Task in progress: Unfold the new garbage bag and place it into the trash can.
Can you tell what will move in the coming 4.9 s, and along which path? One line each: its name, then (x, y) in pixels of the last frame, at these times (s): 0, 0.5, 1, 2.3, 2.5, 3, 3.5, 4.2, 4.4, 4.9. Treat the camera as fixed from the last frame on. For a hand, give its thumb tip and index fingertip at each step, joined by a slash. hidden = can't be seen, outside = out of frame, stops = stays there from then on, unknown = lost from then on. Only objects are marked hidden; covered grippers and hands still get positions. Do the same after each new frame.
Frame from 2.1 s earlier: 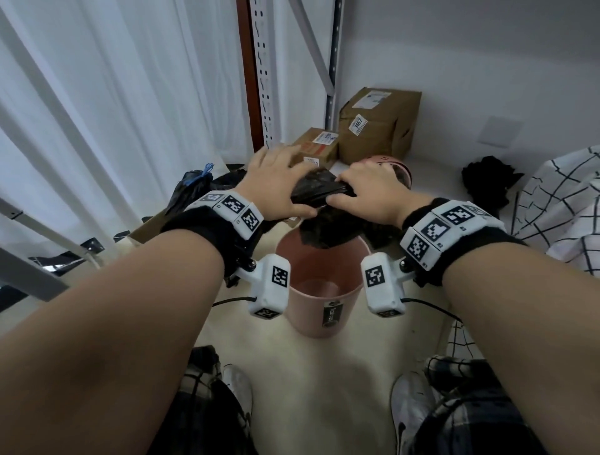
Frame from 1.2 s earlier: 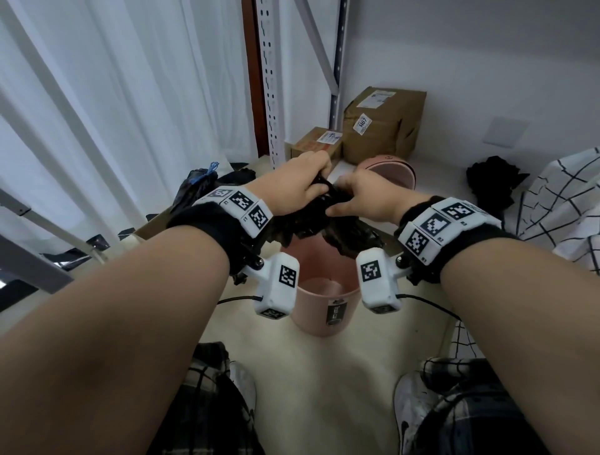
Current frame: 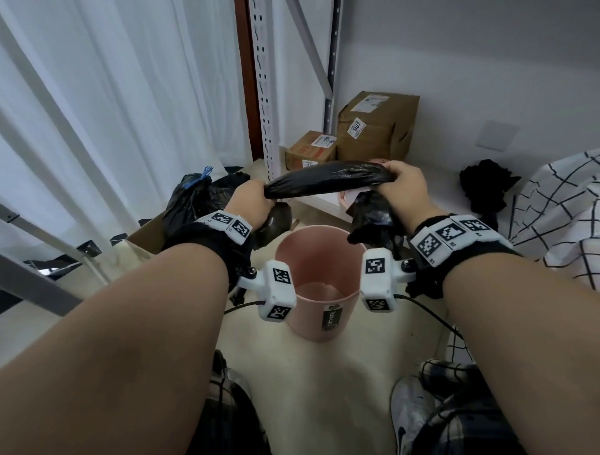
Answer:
black garbage bag: (328, 180) (353, 224) (330, 234) (320, 243) (321, 238) (335, 243) (328, 233) (326, 232) (322, 265) (312, 258)
left hand: (271, 196)/(265, 197) (330, 224)/(311, 204) (323, 221)/(320, 213) (307, 215)/(298, 222) (292, 207)/(287, 214) (342, 192)/(327, 212) (284, 200)/(287, 194) (294, 187)/(290, 183) (292, 249)/(285, 253) (282, 208)/(276, 217)
right hand: (366, 185)/(366, 177) (368, 206)/(377, 189) (324, 205)/(328, 214) (346, 217)/(348, 213) (358, 223)/(363, 219) (319, 213)/(322, 205) (372, 219)/(363, 220) (371, 181)/(370, 183) (359, 249)/(356, 254) (331, 244)/(324, 228)

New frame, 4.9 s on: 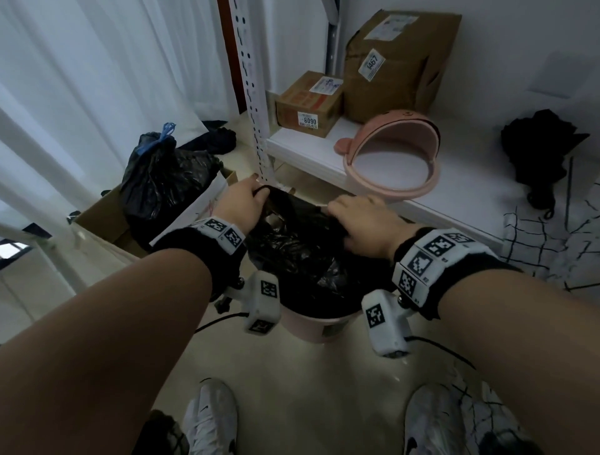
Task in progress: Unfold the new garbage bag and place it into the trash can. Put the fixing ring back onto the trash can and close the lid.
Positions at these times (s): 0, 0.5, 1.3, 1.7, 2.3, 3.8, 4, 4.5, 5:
black garbage bag: (309, 255) (314, 252) (322, 268) (326, 296) (321, 281) (328, 261) (329, 258) (330, 252) (323, 258)
left hand: (267, 185)/(260, 198) (249, 208)/(263, 210) (271, 245)/(266, 267) (261, 276)/(260, 283) (270, 320)/(269, 311) (270, 237)/(267, 232) (279, 238)/(286, 207) (337, 273)/(335, 258) (308, 217)/(304, 221)
right hand: (335, 237)/(326, 214) (359, 214)/(361, 208) (364, 264)/(368, 273) (387, 299)/(383, 282) (383, 320)/(378, 313) (369, 232)/(365, 215) (387, 211)/(392, 197) (386, 214)/(384, 185) (394, 205)/(386, 203)

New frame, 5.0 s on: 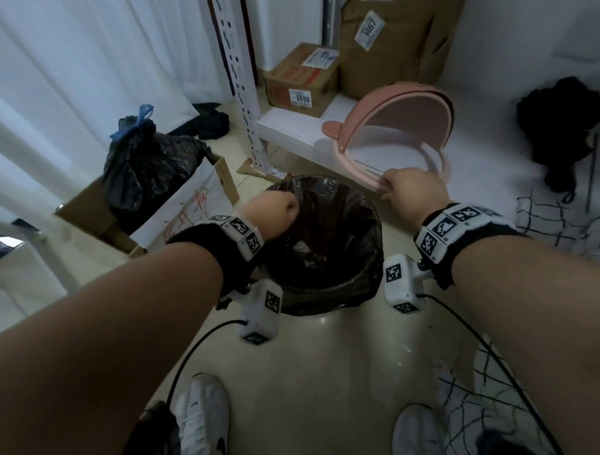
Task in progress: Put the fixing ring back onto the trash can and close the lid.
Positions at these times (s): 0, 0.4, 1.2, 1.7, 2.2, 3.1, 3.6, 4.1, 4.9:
black garbage bag: (323, 244) (323, 244) (323, 244) (323, 244) (323, 244) (323, 244) (323, 244) (264, 312) (219, 342)
pink bear-face lid with fixing ring: (392, 136) (307, 149) (317, 205) (312, 213) (306, 216) (309, 211) (305, 216) (277, 211) (284, 202)
pink trash can: (321, 283) (321, 283) (321, 283) (321, 283) (321, 283) (321, 283) (321, 283) (288, 292) (239, 337)
left hand: (296, 204)/(293, 209) (272, 197)/(246, 195) (258, 225)/(247, 222) (257, 218)/(251, 210) (257, 236)/(250, 212) (263, 228)/(254, 191) (290, 255)/(272, 249) (248, 252)/(240, 238) (247, 170)/(242, 145)
right hand: (392, 190)/(384, 188) (321, 240)/(316, 236) (382, 230)/(390, 213) (366, 230)/(372, 225) (347, 241)/(367, 222) (369, 212)/(367, 180) (343, 251)/(364, 232) (322, 238)/(341, 191) (313, 137)/(313, 146)

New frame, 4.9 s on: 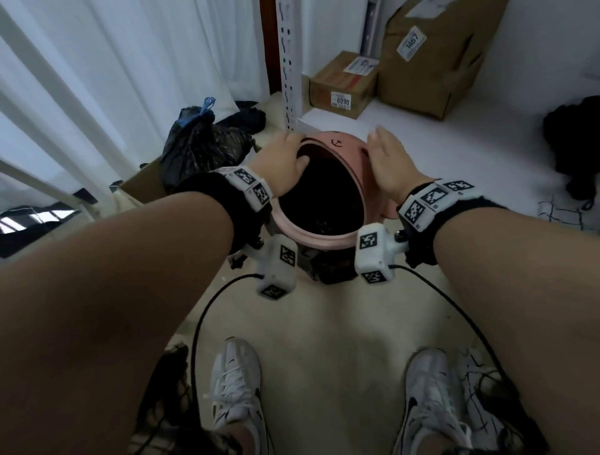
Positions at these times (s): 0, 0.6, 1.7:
left hand: (306, 156)/(301, 135) (281, 171)/(285, 166) (311, 162)/(297, 132)
right hand: (366, 131)/(361, 141) (345, 155)/(369, 145) (362, 185)/(347, 139)

